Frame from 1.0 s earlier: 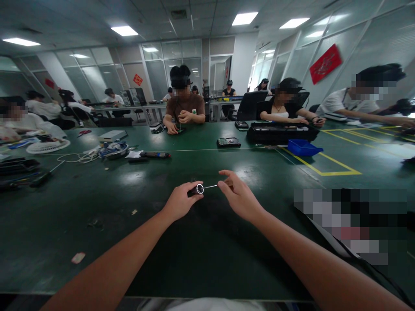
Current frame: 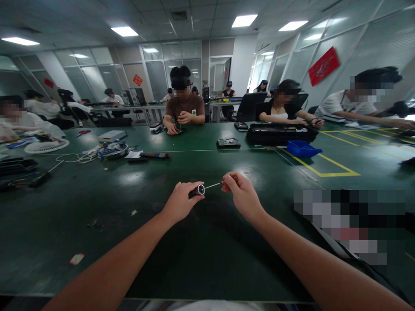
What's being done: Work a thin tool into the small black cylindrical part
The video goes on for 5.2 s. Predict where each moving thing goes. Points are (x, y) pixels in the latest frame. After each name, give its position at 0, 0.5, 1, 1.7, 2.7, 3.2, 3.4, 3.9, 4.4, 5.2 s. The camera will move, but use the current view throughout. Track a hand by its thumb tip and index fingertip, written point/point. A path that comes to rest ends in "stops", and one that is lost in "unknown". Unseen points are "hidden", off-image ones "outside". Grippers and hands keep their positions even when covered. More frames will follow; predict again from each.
right hand: (226, 176)/(223, 180) (226, 175)/(223, 182) (221, 183)/(219, 185) (221, 182)/(216, 177) (222, 183)/(219, 177) (221, 182)/(220, 179) (230, 173)/(227, 178) (224, 176)/(221, 181) (222, 183)/(218, 186) (220, 185)/(216, 178)

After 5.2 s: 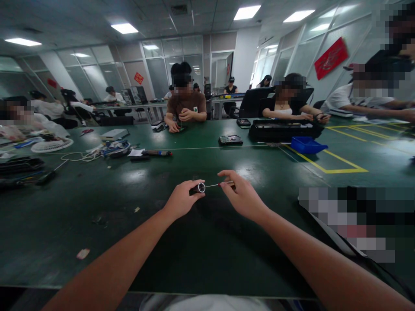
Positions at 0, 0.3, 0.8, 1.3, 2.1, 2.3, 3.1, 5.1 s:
small black cylindrical part with silver rim: (198, 187) (200, 189) (199, 186) (199, 188) (199, 188) (200, 189) (189, 182) hidden
left hand: (203, 195)/(206, 182) (204, 196)/(207, 183) (202, 192)/(205, 180) (203, 194)/(207, 182) (204, 195)/(206, 182) (204, 195)/(206, 183) (199, 182)/(196, 182) unknown
right hand: (222, 182)/(217, 175) (223, 181)/(219, 175) (230, 171)/(228, 176) (226, 175)/(223, 179) (228, 174)/(226, 179) (227, 176)/(225, 181) (230, 174)/(228, 180) (224, 177)/(222, 182)

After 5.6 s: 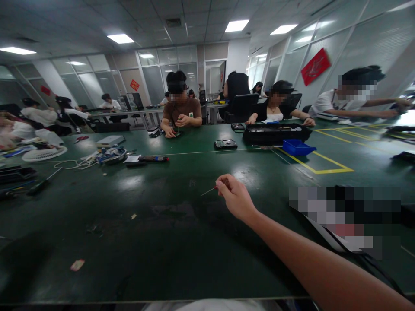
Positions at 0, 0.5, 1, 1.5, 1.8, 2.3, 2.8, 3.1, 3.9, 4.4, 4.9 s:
small black cylindrical part with silver rim: hidden hidden hidden (194, 182) (199, 188) (200, 192) (202, 193) (202, 194) (201, 193) stops
thin screwdriver with red handle: (214, 188) (214, 188) (215, 186) (220, 183) (223, 184) (222, 186) (222, 183) (220, 184) (220, 184) (220, 185) (218, 187)
right hand: (218, 181)/(217, 186) (218, 182)/(216, 186) (219, 181)/(217, 184) (223, 174)/(223, 180) (228, 173)/(226, 178) (229, 176)/(225, 179) (230, 177)/(226, 175) (227, 178)/(223, 178) (224, 179)/(221, 179) (225, 179)/(219, 175) (223, 180)/(217, 178)

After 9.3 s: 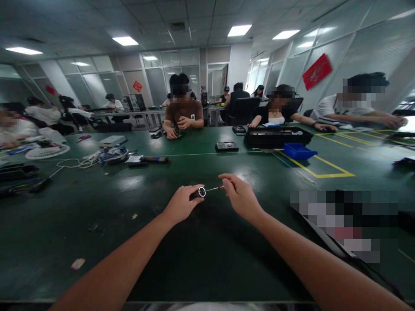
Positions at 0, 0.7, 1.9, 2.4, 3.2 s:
thin screwdriver with red handle: (220, 187) (219, 188) (219, 188) (223, 184) (226, 181)
right hand: (225, 180)/(218, 180) (223, 181)/(218, 183) (224, 182)/(219, 184) (228, 175)/(225, 180) (233, 173)/(230, 176)

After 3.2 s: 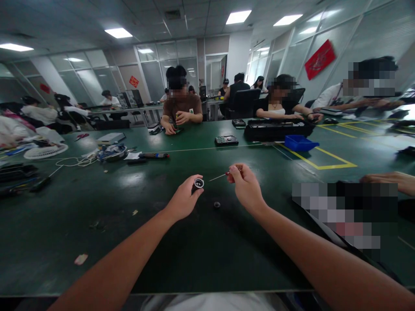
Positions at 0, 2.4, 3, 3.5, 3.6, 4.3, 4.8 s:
small black cylindrical part with silver rim: (198, 184) hidden hidden hidden (74, 193) (115, 179) (144, 169)
thin screwdriver with red handle: (225, 175) (220, 179) stops
right hand: (232, 166)/(229, 170) (225, 171)/(222, 175) (224, 171)/(222, 176) (224, 171)/(221, 177) (224, 171)/(221, 177) (221, 172)/(219, 177) (220, 173)/(218, 174)

